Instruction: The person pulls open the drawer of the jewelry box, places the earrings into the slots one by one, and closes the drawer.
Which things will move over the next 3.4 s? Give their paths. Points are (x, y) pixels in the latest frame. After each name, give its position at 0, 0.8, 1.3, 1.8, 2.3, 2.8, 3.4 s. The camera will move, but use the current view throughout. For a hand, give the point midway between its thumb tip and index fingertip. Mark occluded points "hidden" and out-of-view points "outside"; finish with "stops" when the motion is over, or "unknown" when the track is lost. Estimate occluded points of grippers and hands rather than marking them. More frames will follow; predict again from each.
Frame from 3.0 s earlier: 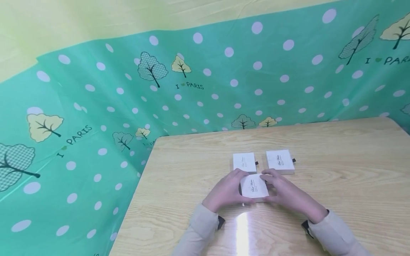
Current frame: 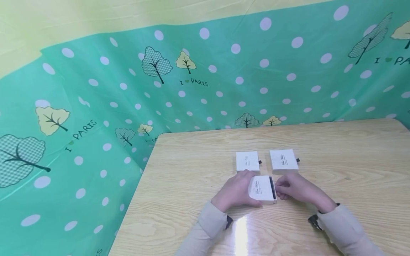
right hand: (275, 194) (280, 193) (285, 193) (294, 192) (297, 194) (297, 194) (297, 190)

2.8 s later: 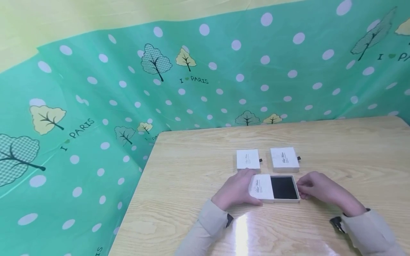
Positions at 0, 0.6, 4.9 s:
right hand: (298, 192) (299, 188) (349, 173)

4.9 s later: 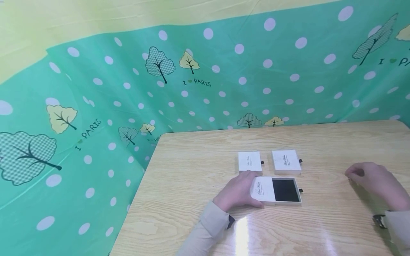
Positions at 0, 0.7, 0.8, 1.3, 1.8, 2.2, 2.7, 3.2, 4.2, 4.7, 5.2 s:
small silver star earring: (347, 174) (344, 169) (343, 169) (340, 169) (333, 167) (330, 167) (319, 169) (306, 173) (289, 179) (282, 184) (280, 184)
left hand: (262, 191) (262, 191) (262, 191) (262, 191) (266, 192) (273, 192) stops
right hand: (351, 176) (348, 170) (347, 169) (344, 171) (336, 170) (332, 170) (321, 172) (307, 178) (289, 183) (282, 188) (281, 188)

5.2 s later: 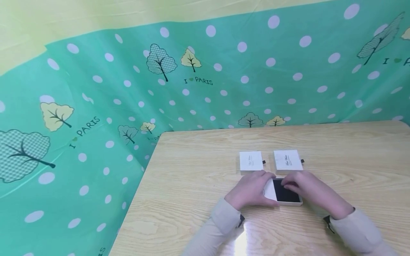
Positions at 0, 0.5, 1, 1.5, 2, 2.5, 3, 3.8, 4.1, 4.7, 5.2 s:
right hand: (283, 189) (282, 187) (281, 187) (281, 186) (287, 182) (301, 179) (316, 178) (336, 178) (344, 179) (349, 179) (350, 181)

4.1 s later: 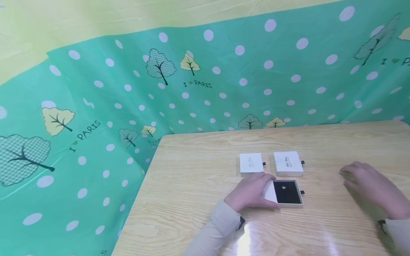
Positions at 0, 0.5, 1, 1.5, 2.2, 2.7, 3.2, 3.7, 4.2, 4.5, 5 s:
small silver star earring: hidden hidden (345, 176) (343, 175) (341, 175) (335, 174) (328, 174) (320, 174) (308, 177) (301, 180) (293, 184)

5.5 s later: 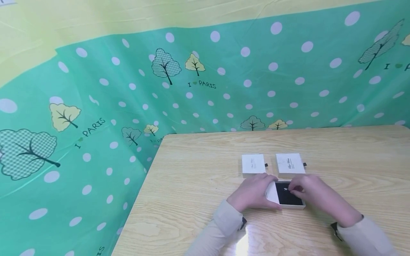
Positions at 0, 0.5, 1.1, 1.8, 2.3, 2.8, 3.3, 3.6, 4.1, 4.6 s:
small silver star earring: (290, 191) (288, 194) (290, 197) stops
right hand: (289, 195) (288, 197) (290, 202) (289, 203) (287, 197) (299, 186) (301, 191) (300, 193) (302, 196) (303, 198)

